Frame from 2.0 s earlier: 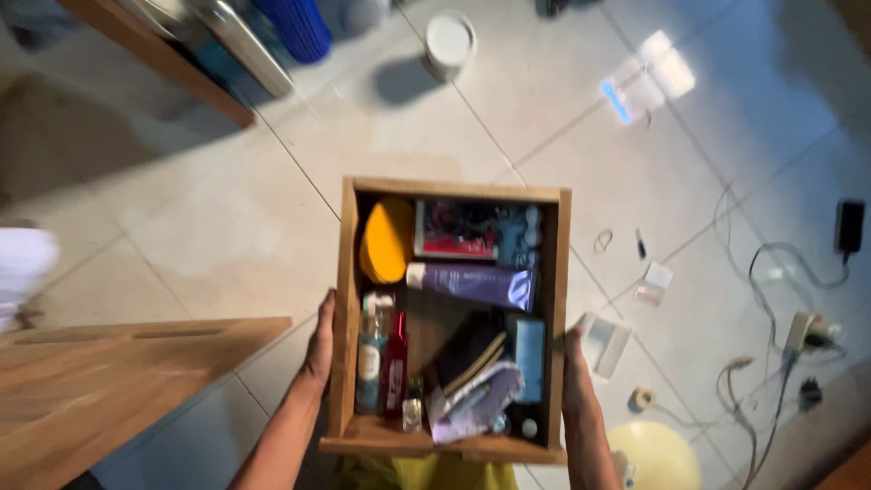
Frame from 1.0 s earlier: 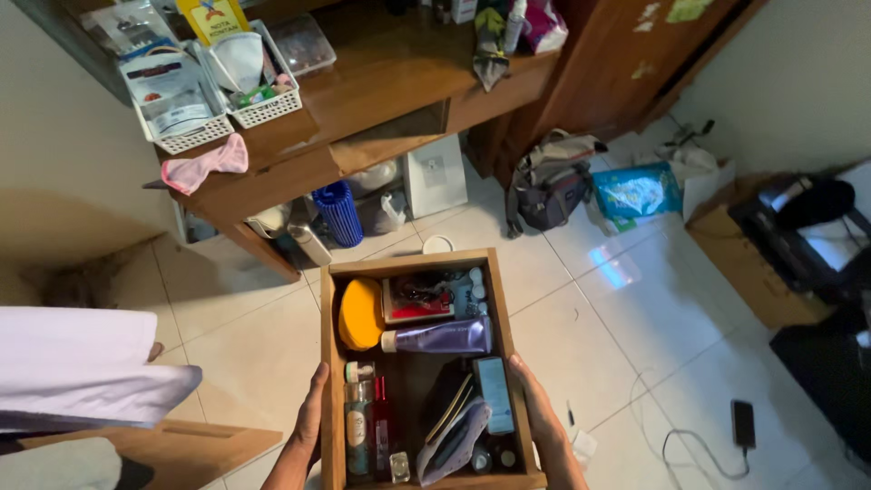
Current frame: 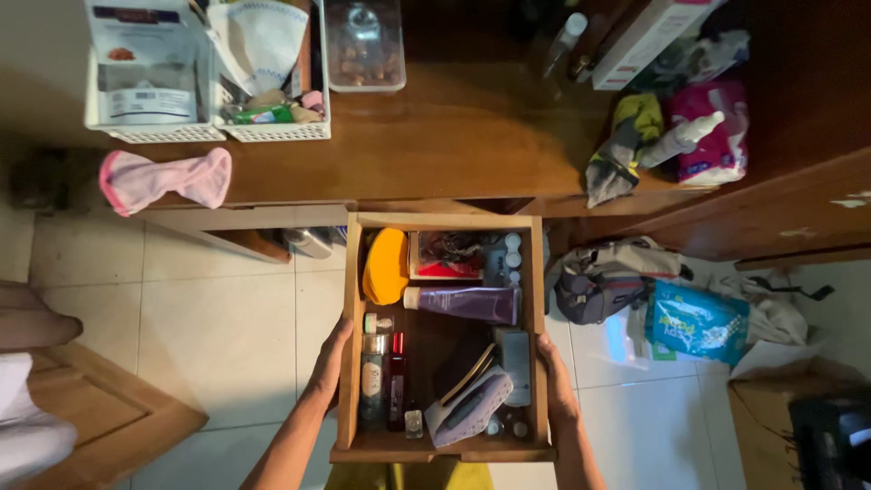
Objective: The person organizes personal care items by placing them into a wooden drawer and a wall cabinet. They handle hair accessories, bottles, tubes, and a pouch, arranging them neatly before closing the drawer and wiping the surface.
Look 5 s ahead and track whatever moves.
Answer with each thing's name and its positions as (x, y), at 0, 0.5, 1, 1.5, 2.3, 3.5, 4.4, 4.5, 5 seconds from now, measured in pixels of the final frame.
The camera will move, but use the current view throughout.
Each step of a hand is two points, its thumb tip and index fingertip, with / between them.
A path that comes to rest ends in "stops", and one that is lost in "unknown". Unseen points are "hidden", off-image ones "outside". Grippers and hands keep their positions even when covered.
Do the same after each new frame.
wooden drawer of toiletries: (444, 338) (447, 308) (454, 299) (464, 300) (442, 254) (442, 222) (433, 206) (433, 205) (428, 192)
left hand: (345, 320)/(355, 304) (348, 312)/(359, 296) (354, 319)/(360, 302) (361, 322)/(375, 314) (333, 247)/(345, 244) (339, 318)/(418, 285) (393, 244)/(427, 234) (392, 239)/(427, 226) (391, 204)/(417, 195)
right hand: (542, 335)/(520, 326) (550, 300)/(532, 288) (559, 274)/(536, 268) (571, 280)/(542, 289) (546, 216)/(515, 227) (524, 174)/(505, 170) (467, 253)/(487, 215) (451, 256)/(469, 211) (461, 221)/(467, 164)

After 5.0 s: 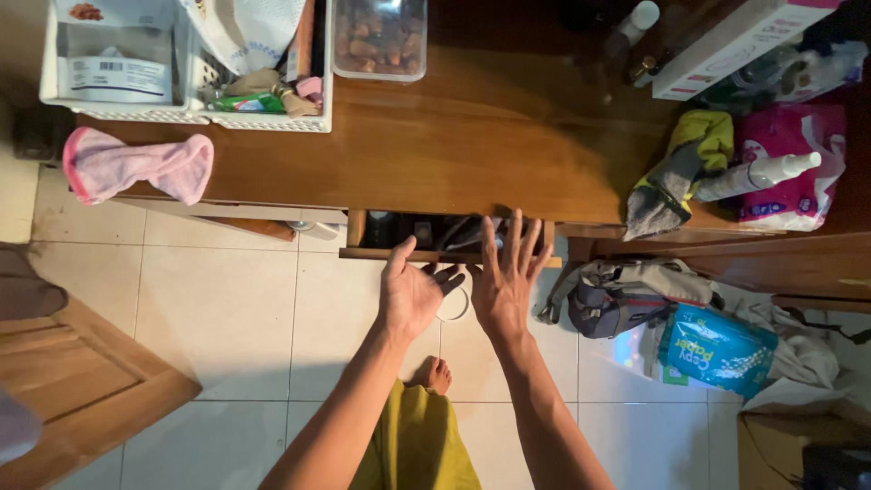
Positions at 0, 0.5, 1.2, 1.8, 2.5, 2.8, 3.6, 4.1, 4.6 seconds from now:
wooden drawer of toiletries: (446, 237) (461, 218) (469, 225) (436, 227) stops
pink fabric headband: (139, 165) (139, 165) (139, 165) (139, 165) (136, 183) (288, 298) (310, 355) (331, 339) (369, 352)
yellow and gray cloth: (679, 173) (679, 173) (679, 173) (650, 166) (342, 185) (423, 222) (299, 302) (391, 297) (411, 279)
left hand: (409, 240)/(435, 233) (420, 210)/(428, 204) (438, 239)/(416, 219) (414, 250)/(400, 191) (186, 198)/(165, 172) (283, 299)/(275, 273) (299, 298)/(316, 287) (387, 303)/(401, 271) (425, 287)/(417, 256)
right hand: (471, 266)/(489, 218) (470, 225)/(492, 192) (602, 200)/(640, 171) (588, 183)/(633, 165) (374, 230)/(349, 201) (488, 236)/(472, 206) (327, 309)/(302, 290) (412, 304)/(407, 279) (399, 319)/(402, 291)

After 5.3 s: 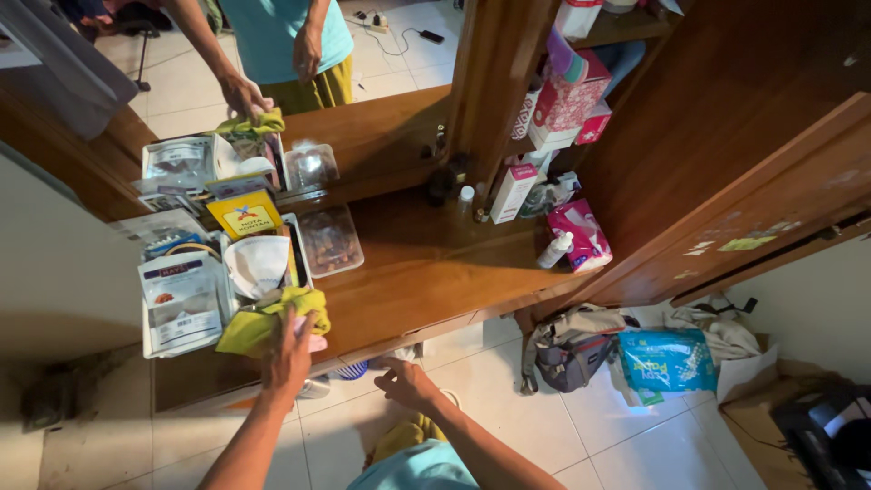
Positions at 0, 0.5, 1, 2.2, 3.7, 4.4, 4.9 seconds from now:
pink fabric headband: (310, 338) (378, 348) (268, 354) (244, 361) stops
yellow and gray cloth: (272, 323) (366, 307) (363, 312) (347, 315) stops
purple comb: (565, 57) (565, 57) (565, 57) (565, 57) (578, 32) (580, 82) (432, 256)
plastic pack of cotton pads: (577, 16) (577, 16) (577, 16) (577, 16) (577, 16) (633, 67) (478, 259)
left hand: (301, 338)/(315, 313) (374, 330)/(388, 303) (288, 349)/(300, 331) (522, 259)/(502, 223) (562, 44)/(566, 57) (554, 149)/(549, 133) (449, 272)/(443, 278)
right hand: (379, 380)/(376, 363) (390, 337)/(386, 321) (375, 337)/(381, 319) (519, 232)/(513, 219) (592, 56)/(583, 41) (603, 121)/(617, 111) (483, 282)/(498, 275)

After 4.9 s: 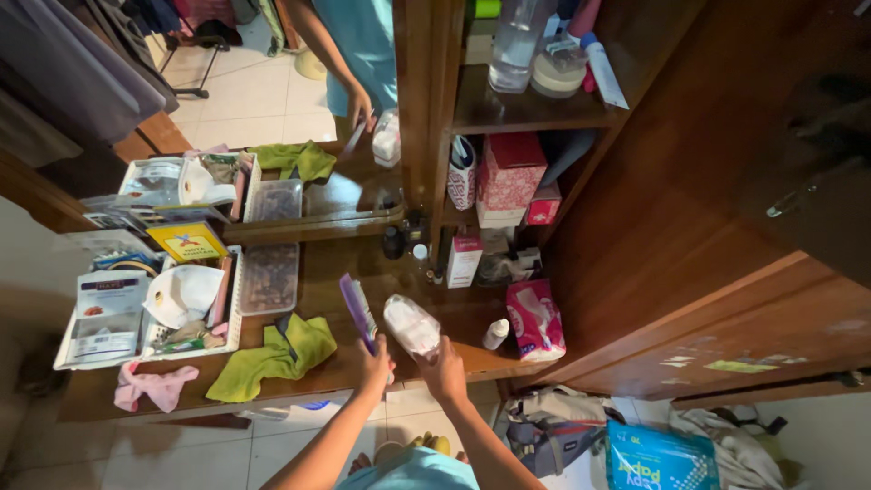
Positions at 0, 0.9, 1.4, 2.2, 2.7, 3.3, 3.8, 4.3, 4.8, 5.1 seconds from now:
plastic pack of cotton pads: (412, 327) (406, 324) (406, 324) (406, 324) (406, 324) (406, 324) (383, 317) (355, 287) stops
clear bottle with pink cap: (519, 41) (503, 26) (504, 25) (330, 286) (331, 277) (340, 280) (449, 289) (441, 312) stops
left hand: (385, 333)/(382, 337) (374, 345)/(354, 333) (367, 282)/(336, 248) (368, 305)/(337, 273) (358, 297)/(336, 273) (374, 306)/(363, 284) (465, 319)/(451, 276) (449, 340)/(441, 297) (458, 301)/(426, 242) (463, 261)/(436, 204)
right hand: (416, 352)/(435, 347) (495, 43)/(574, 5) (498, 52)/(548, 12) (357, 310)/(366, 268) (506, 210)/(511, 198) (431, 306)/(441, 286) (398, 370)/(427, 344) (492, 290)/(497, 289) (518, 72)/(565, 27) (528, 82)/(549, 52)

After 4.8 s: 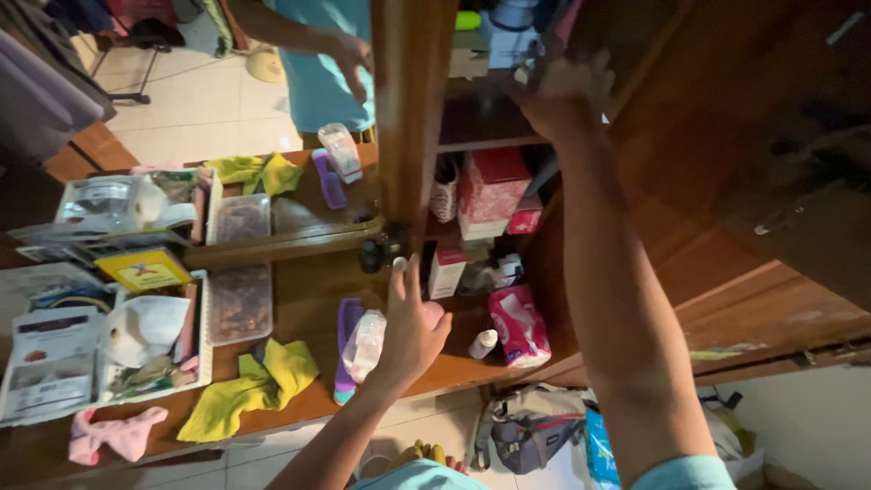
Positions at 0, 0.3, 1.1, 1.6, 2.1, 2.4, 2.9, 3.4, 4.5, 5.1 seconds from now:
white tube with blue cap: (584, 89) (584, 89) (571, 74) (565, 77) (544, 93) (590, 107) (613, 122) (621, 126) (628, 181) (616, 175)
slim pink lip gloss tube: hidden hidden hidden hidden hidden (566, 111) (541, 110) (561, 73) (587, 59) (596, 69)
round powder jar: (542, 79) (534, 82) (480, 98) stops
left hand: (448, 316)/(413, 258) (455, 278)/(427, 222) (529, 194)/(509, 126) (518, 185)/(505, 126) (526, 141)/(538, 149) (540, 142)/(549, 144) (552, 132)/(559, 146) (565, 93)/(578, 81) (579, 79)/(589, 64) (581, 96)/(586, 77)
right hand: (498, 83)/(542, 39) (508, 94)/(527, 63) (546, 83)/(569, 63) (538, 87)/(563, 75) (548, 117)/(553, 101) (568, 136)/(559, 129) (605, 145)/(579, 142) (612, 153)/(608, 157) (631, 176)/(625, 185) (621, 168)/(614, 173)

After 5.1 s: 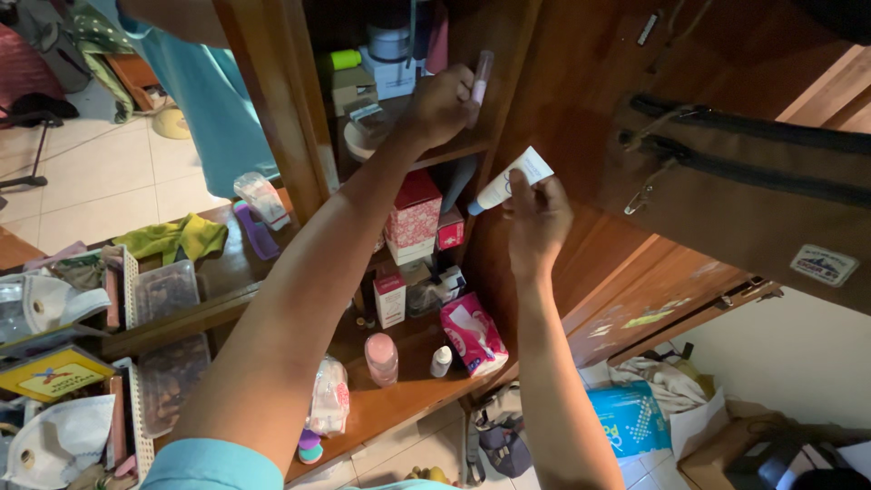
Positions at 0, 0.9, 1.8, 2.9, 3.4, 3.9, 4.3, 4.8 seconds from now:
white tube with blue cap: (512, 181) (507, 137) (472, 65) (496, 82) (501, 84) (493, 79) stops
left hand: (473, 110)/(474, 93) (471, 134)/(473, 86) (478, 100)/(474, 87) (480, 94)/(475, 71) (481, 96)/(472, 90) (473, 90)/(467, 85) (474, 91)/(470, 79) (473, 93)/(469, 78)
right hand: (517, 172)/(514, 177) (506, 130)/(506, 134) (491, 143)/(491, 130) (474, 129)/(483, 130) (473, 131)/(488, 135) (470, 122)/(479, 132) (466, 119)/(480, 137) (473, 106)/(497, 112)

